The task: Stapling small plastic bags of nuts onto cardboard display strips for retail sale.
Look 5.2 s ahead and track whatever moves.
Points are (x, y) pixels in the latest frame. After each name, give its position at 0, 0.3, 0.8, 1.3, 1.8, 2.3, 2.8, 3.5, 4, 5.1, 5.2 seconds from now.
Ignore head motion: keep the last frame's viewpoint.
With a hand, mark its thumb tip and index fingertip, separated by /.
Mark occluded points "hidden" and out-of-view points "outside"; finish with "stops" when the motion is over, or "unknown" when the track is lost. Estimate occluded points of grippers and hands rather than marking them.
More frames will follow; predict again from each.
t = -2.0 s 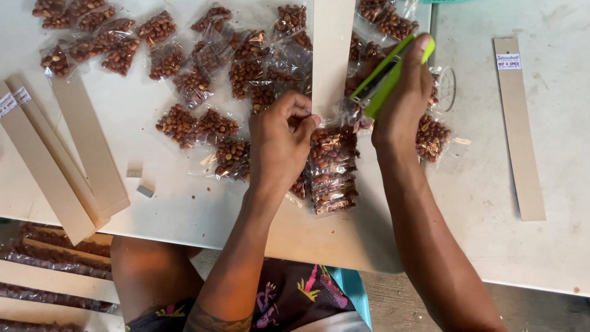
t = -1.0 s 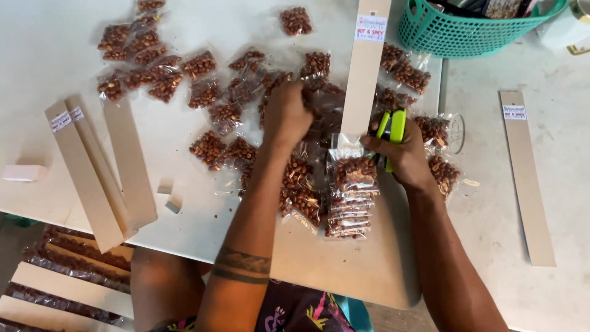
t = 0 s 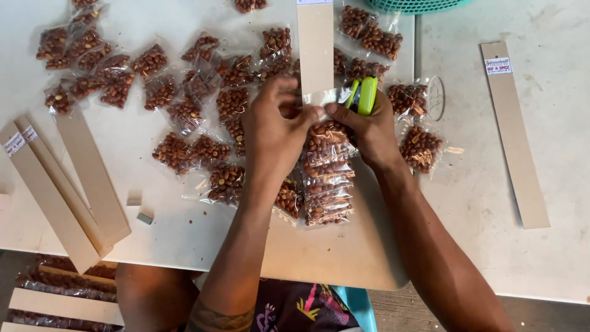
lime green stapler: (363, 100) (362, 105) (378, 73) (354, 90) (359, 93) (365, 94) (379, 61) (360, 86) (366, 87) (349, 64) (355, 68)
labelled cardboard display strip: (319, 88) (316, 92) (320, 85) (326, 88) (321, 98) (324, 100) (330, 96) (325, 113) (328, 108) stops
small bag of nuts: (327, 132) (323, 135) (324, 143) (328, 149) (327, 145) (328, 158) (329, 159) (332, 159) (333, 162) (335, 166) (335, 169)
small bag of nuts: (185, 114) (185, 114) (185, 114) (185, 114) (247, 126) (326, 128) (329, 129) (325, 134) (330, 147) (332, 149) (332, 152)
small bag of nuts: hidden hidden hidden hidden hidden (240, 133) (240, 133) (237, 133) (326, 126) stops
left hand: (316, 110)/(297, 85) (312, 117)/(303, 94) (314, 122)/(304, 98) (312, 124)/(300, 98) (235, 102)/(238, 96) (309, 108)/(303, 97) (315, 110)/(313, 101) (249, 138)/(231, 109) (314, 112)/(308, 90) (325, 106)/(314, 95) (313, 107)/(308, 93)
right hand: (326, 107)/(340, 98) (327, 111)/(341, 100) (396, 46)/(367, 57) (314, 83)/(318, 65) (328, 94)/(339, 88) (328, 102)/(343, 90) (400, 29)/(373, 60) (312, 97)/(330, 80) (342, 71)/(342, 69) (363, 12)/(324, 45) (341, 41)/(324, 67)

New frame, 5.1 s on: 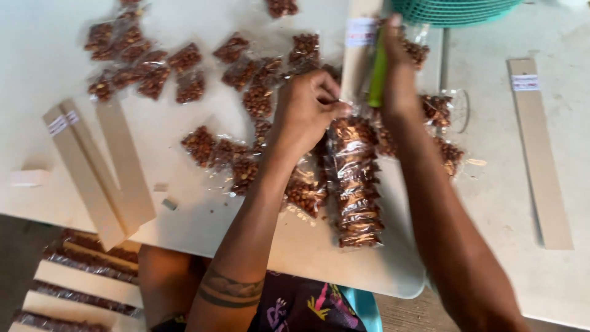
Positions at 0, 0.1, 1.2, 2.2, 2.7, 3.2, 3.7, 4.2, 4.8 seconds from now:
lime green stapler: (377, 72) (383, 76) (395, 93) (414, 78) (386, 66) (384, 79) (386, 83) (388, 75) (387, 45)
labelled cardboard display strip: (353, 109) (355, 111) (360, 135) (357, 134) (366, 139) (356, 144) (361, 144) (360, 144) (365, 145)
small bag of nuts: (355, 169) (355, 172) (362, 185) (362, 186) (367, 191) (364, 186) (366, 191) stops
small bag of nuts: (354, 152) (353, 156) (363, 169) (362, 169) (368, 175) (361, 170) (366, 175) stops
small bag of nuts: (353, 132) (351, 134) (362, 152) (361, 154) (369, 160) (359, 154) (363, 159) stops
small bag of nuts: (230, 152) (230, 152) (357, 126) (354, 129) (358, 138) (354, 127) (361, 142) stops
small bag of nuts: hidden hidden hidden hidden hidden (285, 154) (355, 121) (357, 112) (360, 117)
left hand: (350, 111)/(341, 99) (338, 111)/(334, 97) (358, 108)/(341, 101) (345, 103)/(345, 95) (353, 108)/(353, 105) (273, 155)/(268, 122) (338, 98)/(337, 74) (348, 88)/(340, 83) (351, 90)/(350, 86)
right hand: (397, 23)/(354, 52) (373, 49)/(352, 73) (355, 77)/(366, 77) (427, 50)/(400, 60) (406, 19)/(366, 42) (356, 96)/(354, 80) (376, 51)/(374, 59) (344, 76)/(356, 68) outside/(379, 29)

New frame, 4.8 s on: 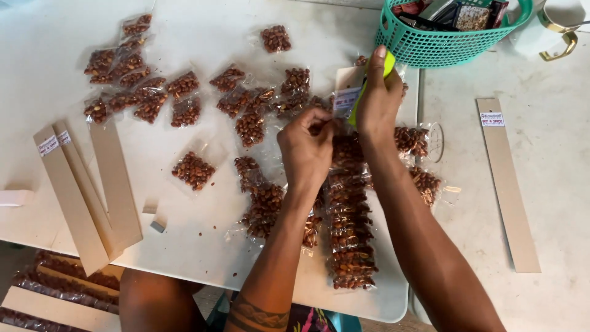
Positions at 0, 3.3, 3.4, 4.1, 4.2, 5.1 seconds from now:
lime green stapler: (369, 88) hidden hidden (392, 266) (409, 263) (354, 244)
labelled cardboard display strip: (71, 200) (65, 206) (66, 207) (366, 201) (391, 206) (321, 175)
left hand: (337, 125)/(336, 121) (113, 192)/(79, 195) (109, 193)/(78, 196) (277, 245)/(250, 203) (277, 245)/(255, 206) (280, 290)/(281, 284)

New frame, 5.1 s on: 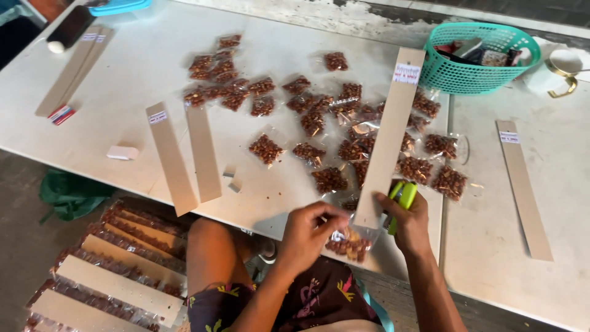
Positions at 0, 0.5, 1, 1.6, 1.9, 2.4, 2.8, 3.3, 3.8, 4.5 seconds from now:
lime green stapler: (401, 205) (392, 187) (391, 184) (411, 182) (399, 177) (414, 182) (437, 213) (383, 193) stops
labelled cardboard display strip: (390, 136) (400, 92) (381, 102) (377, 101) (418, 107) (389, 108) (435, 143) (370, 129) stops
small bag of nuts: (348, 243) (355, 212) (353, 219) (359, 210) (362, 210) (374, 221) (394, 240) (353, 224) (351, 230) (351, 233)
small bag of nuts: hidden hidden hidden hidden hidden hidden (340, 235) (322, 205) (355, 210) (352, 220)
left hand: (347, 223)/(348, 220) (348, 189)/(345, 180) (352, 198)/(346, 191) (350, 193)/(347, 195) (357, 194)/(355, 199) (372, 199)/(370, 192) (353, 266)/(354, 236) (315, 206)/(313, 186) (349, 198)/(348, 192) (349, 201)/(350, 196)
right hand: (374, 196)/(385, 196) (368, 180)/(377, 178) (362, 200)/(371, 184) (443, 165)/(414, 162) (425, 154)/(409, 155) (384, 177)/(394, 167) (412, 216)/(420, 213) (362, 195)/(372, 191) (369, 186)/(369, 191) (361, 204)/(367, 194)

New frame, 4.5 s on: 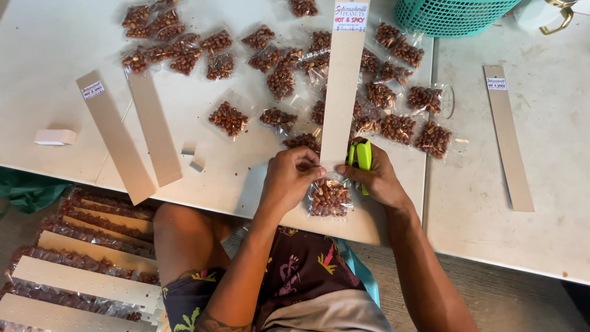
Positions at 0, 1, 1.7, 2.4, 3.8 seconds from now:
lime green stapler: (361, 162) (360, 142) (364, 146) (366, 146) (369, 130)
labelled cardboard display strip: (343, 88) (336, 77) (337, 90) (337, 72) (338, 74)
small bag of nuts: (301, 143) (301, 143) (271, 147) (335, 171) (338, 180)
left hand: (324, 173)/(325, 167) (328, 175)/(326, 174) (260, 123)/(256, 114) (337, 158)/(326, 152) (330, 159)/(323, 154)
right hand: (339, 174)/(345, 162) (388, 107)/(360, 116) (334, 151)/(346, 140) (338, 150)/(349, 141) (361, 107)/(353, 115)

